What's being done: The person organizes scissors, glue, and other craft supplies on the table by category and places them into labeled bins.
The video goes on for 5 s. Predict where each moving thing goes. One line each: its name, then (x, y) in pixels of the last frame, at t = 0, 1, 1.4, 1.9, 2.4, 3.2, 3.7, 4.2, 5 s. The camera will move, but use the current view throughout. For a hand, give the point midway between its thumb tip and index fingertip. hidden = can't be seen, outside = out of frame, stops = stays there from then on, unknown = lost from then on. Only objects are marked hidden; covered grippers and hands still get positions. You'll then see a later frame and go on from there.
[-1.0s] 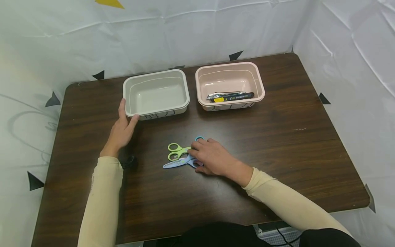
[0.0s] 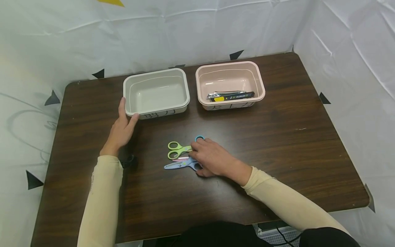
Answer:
light blue scissors: (185, 163) (183, 161) (181, 153) (178, 143) (176, 129) (172, 111) (168, 105) (165, 104) (163, 106)
right hand: (195, 161) (194, 160) (192, 153) (189, 143) (186, 132) (182, 112) (179, 107) (175, 105) (173, 104)

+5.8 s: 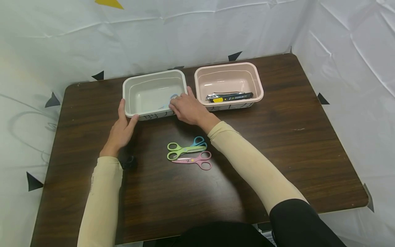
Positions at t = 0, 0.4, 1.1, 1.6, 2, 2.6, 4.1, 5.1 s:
lime green scissors: (185, 150) (185, 150) (185, 150) (185, 150) (185, 150) (184, 150) (184, 150) (178, 135)
right hand: (174, 109) (174, 108) (171, 107) (175, 130) (181, 141) (186, 149) (186, 152) (181, 137)

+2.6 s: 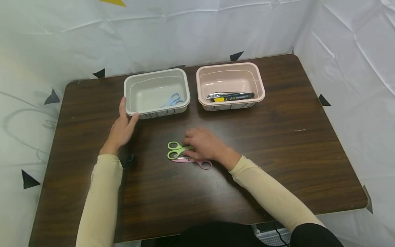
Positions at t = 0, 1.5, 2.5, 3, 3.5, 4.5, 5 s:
lime green scissors: (185, 149) (184, 149) (179, 135) (172, 119) (169, 106) (165, 105) hidden
right hand: (186, 149) (186, 151) (181, 136) (175, 121) (173, 109) (170, 106) (170, 105)

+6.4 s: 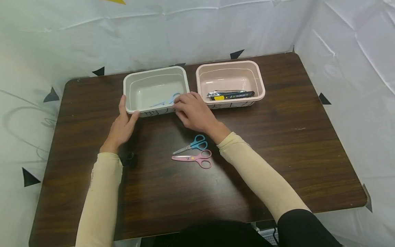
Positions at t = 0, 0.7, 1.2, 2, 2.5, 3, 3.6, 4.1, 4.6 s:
teal-handled scissors: (192, 145) (192, 145) (191, 146) (191, 146) (191, 146) (192, 145) (190, 146) (189, 141) (185, 130)
right hand: (177, 111) (191, 136) (199, 140) (198, 139) (199, 139) (199, 140) (197, 143) (197, 139) (193, 130)

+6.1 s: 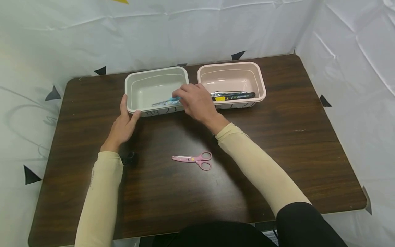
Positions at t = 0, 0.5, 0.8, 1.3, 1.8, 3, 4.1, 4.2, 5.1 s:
right hand: (179, 98) (176, 98) (175, 99) (175, 100) (175, 100) (176, 99) (183, 103) (184, 105) (200, 144)

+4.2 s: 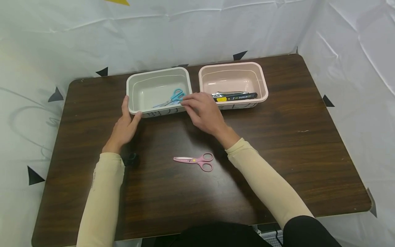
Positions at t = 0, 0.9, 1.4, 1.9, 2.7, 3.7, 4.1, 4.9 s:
right hand: (185, 106) (202, 145) (205, 157) (204, 162) (204, 161) (204, 162) (204, 162) (204, 159)

